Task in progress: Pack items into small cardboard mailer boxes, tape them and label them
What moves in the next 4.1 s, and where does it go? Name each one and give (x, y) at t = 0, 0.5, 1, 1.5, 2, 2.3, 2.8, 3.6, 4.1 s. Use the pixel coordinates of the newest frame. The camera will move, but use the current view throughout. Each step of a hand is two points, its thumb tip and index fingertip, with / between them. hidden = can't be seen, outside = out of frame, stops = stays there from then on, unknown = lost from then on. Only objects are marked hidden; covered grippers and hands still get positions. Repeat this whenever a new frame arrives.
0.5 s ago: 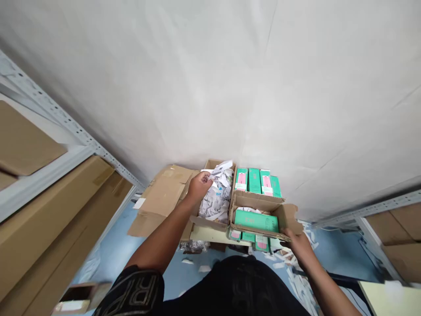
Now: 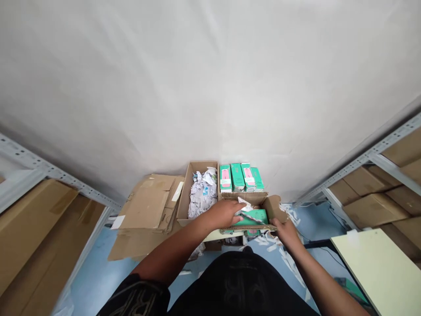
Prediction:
small cardboard mailer box: (250, 213) (290, 230) (397, 285) outside outside outside outside outside outside
wad of crumpled packing paper: (245, 209) (366, 285) (366, 285) (366, 285) (366, 285) (366, 285) (366, 285) hidden hidden
left hand: (241, 218)/(247, 208) (272, 223)/(267, 209) (354, 252)/(350, 240) (414, 268)/(408, 263) outside (420, 277)/outside outside outside (419, 275)/(420, 279)
right hand: (273, 221)/(272, 224) (317, 249)/(311, 250) outside outside outside outside outside outside outside

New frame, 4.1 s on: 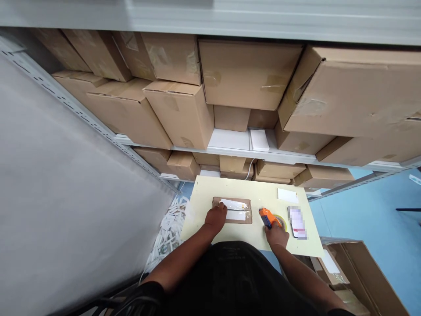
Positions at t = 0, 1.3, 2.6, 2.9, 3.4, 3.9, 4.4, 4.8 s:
orange and blue tape dispenser: (272, 220) (235, 207) (243, 212) (243, 211) (243, 211) (241, 210) (237, 208) (237, 208)
left hand: (221, 212)/(225, 209) (220, 204)/(219, 207) (209, 212)/(211, 215) (211, 210)/(210, 209) (244, 225)/(245, 229) (246, 221)/(249, 223) (242, 226)/(242, 225) (221, 206)/(223, 195)
right hand: (267, 226)/(271, 225) (229, 207)/(237, 211) (239, 211)/(247, 212) (238, 210)/(247, 211) (238, 208)/(247, 211) (238, 217)/(242, 212) (240, 220)/(242, 214) (238, 219)/(239, 206)

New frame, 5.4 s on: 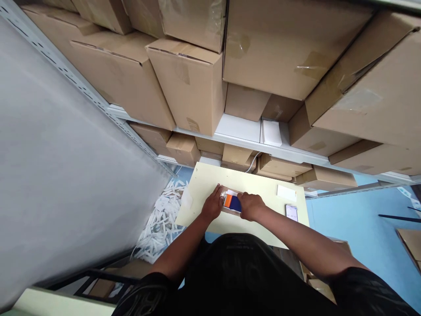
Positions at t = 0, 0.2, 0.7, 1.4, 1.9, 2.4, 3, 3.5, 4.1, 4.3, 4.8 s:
small cardboard mailer box: (235, 203) (235, 203) (237, 204) (238, 204) (236, 202) (236, 203) (235, 204) (237, 203) (239, 195) stops
orange and blue tape dispenser: (234, 203) (234, 202) (259, 208) (270, 216) (265, 232) (270, 216) (267, 214) (269, 215) (264, 214) (262, 214) (264, 223)
left hand: (222, 197)/(224, 186) (222, 197)/(223, 186) (224, 197)/(225, 186) (224, 196)/(226, 185) (224, 196)/(223, 185) (224, 196)/(224, 185) (213, 208)/(214, 193) (223, 210)/(219, 197) (216, 193)/(216, 194) (213, 207)/(213, 206) (255, 213)/(249, 225)
right hand: (243, 216)/(239, 200) (243, 214)/(239, 200) (266, 221)/(261, 209) (275, 229)/(273, 215) (259, 224)/(262, 229) (271, 211)/(270, 212) (265, 217)/(265, 207) (254, 213)/(255, 203) (266, 215)/(271, 209) (264, 215)/(266, 213) (268, 229)/(274, 216)

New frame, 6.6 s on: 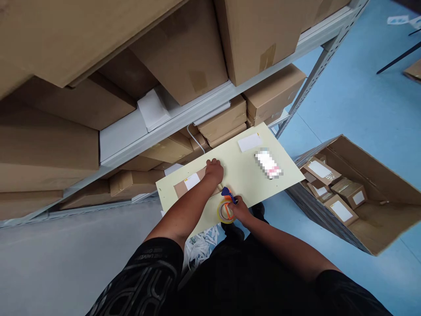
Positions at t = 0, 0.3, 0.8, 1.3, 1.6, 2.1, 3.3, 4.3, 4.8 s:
small cardboard mailer box: (193, 183) (196, 192) (197, 202) (195, 201) (197, 200) (197, 194) (199, 187) (200, 192) (201, 192)
orange and blue tape dispenser: (228, 205) (224, 207) (217, 182) (218, 183) (231, 191) (232, 223) (225, 188) (232, 203) (247, 198)
left hand: (220, 177)/(220, 172) (198, 175)/(195, 167) (201, 227)/(196, 202) (212, 219)/(197, 198) (211, 216)/(198, 196) (216, 205)/(196, 192) (212, 209)/(197, 192) (220, 214)/(205, 197) (208, 206)/(198, 191)
right hand: (230, 204)/(232, 201) (226, 207)/(229, 203) (216, 182)/(217, 179) (220, 187)/(217, 177) (234, 193)/(229, 185) (236, 224)/(231, 213) (224, 192)/(223, 187) (231, 205)/(228, 199) (242, 202)/(239, 195)

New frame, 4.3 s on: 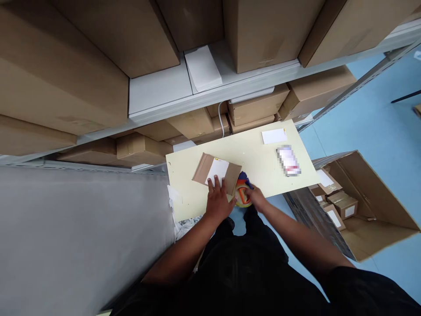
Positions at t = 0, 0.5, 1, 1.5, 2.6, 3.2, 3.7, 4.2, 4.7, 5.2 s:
orange and blue tape dispenser: (243, 190) (258, 189) (242, 172) hidden (265, 169) (176, 94) (157, 88) stops
left hand: (235, 198)/(222, 178) (223, 188)/(215, 171) (224, 199)/(221, 175) (228, 191)/(219, 170) (228, 193)/(219, 171) (203, 214)/(200, 201) (196, 228)/(196, 215) (194, 165)/(193, 155) (196, 181)/(198, 189) (194, 173)/(200, 175)
right hand: (245, 192)/(241, 186) (257, 191)/(253, 185) (244, 173)/(241, 169) unknown

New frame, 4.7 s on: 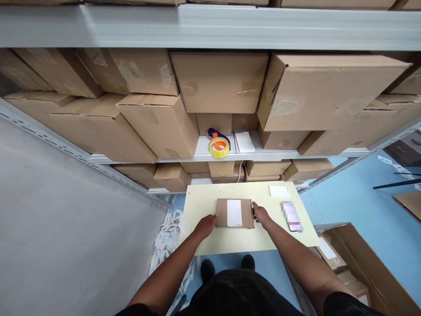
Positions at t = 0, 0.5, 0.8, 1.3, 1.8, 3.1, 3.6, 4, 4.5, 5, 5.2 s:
white shipping label: (279, 191) (279, 191) (279, 191) (279, 191) (279, 191) (271, 191) (278, 188) (287, 185) (281, 193) (282, 194) (275, 192)
left hand: (216, 212)/(215, 220) (218, 203)/(220, 207) (222, 219)/(221, 219) (220, 215)/(221, 214) (247, 200)/(248, 198) (270, 191)/(271, 192) (282, 185)/(284, 188) (295, 183)/(298, 179) (293, 184)/(288, 180) (294, 179)/(289, 182) (285, 183)/(281, 182)
right hand: (252, 202)/(251, 211) (256, 201)/(253, 208) (256, 213)/(257, 219) (263, 218)/(265, 223) (264, 222)/(263, 228) (287, 218)/(286, 221) (294, 202)/(294, 201) (298, 187)/(297, 184) (300, 193)/(299, 193) (294, 195)/(290, 184) (291, 195)/(287, 187)

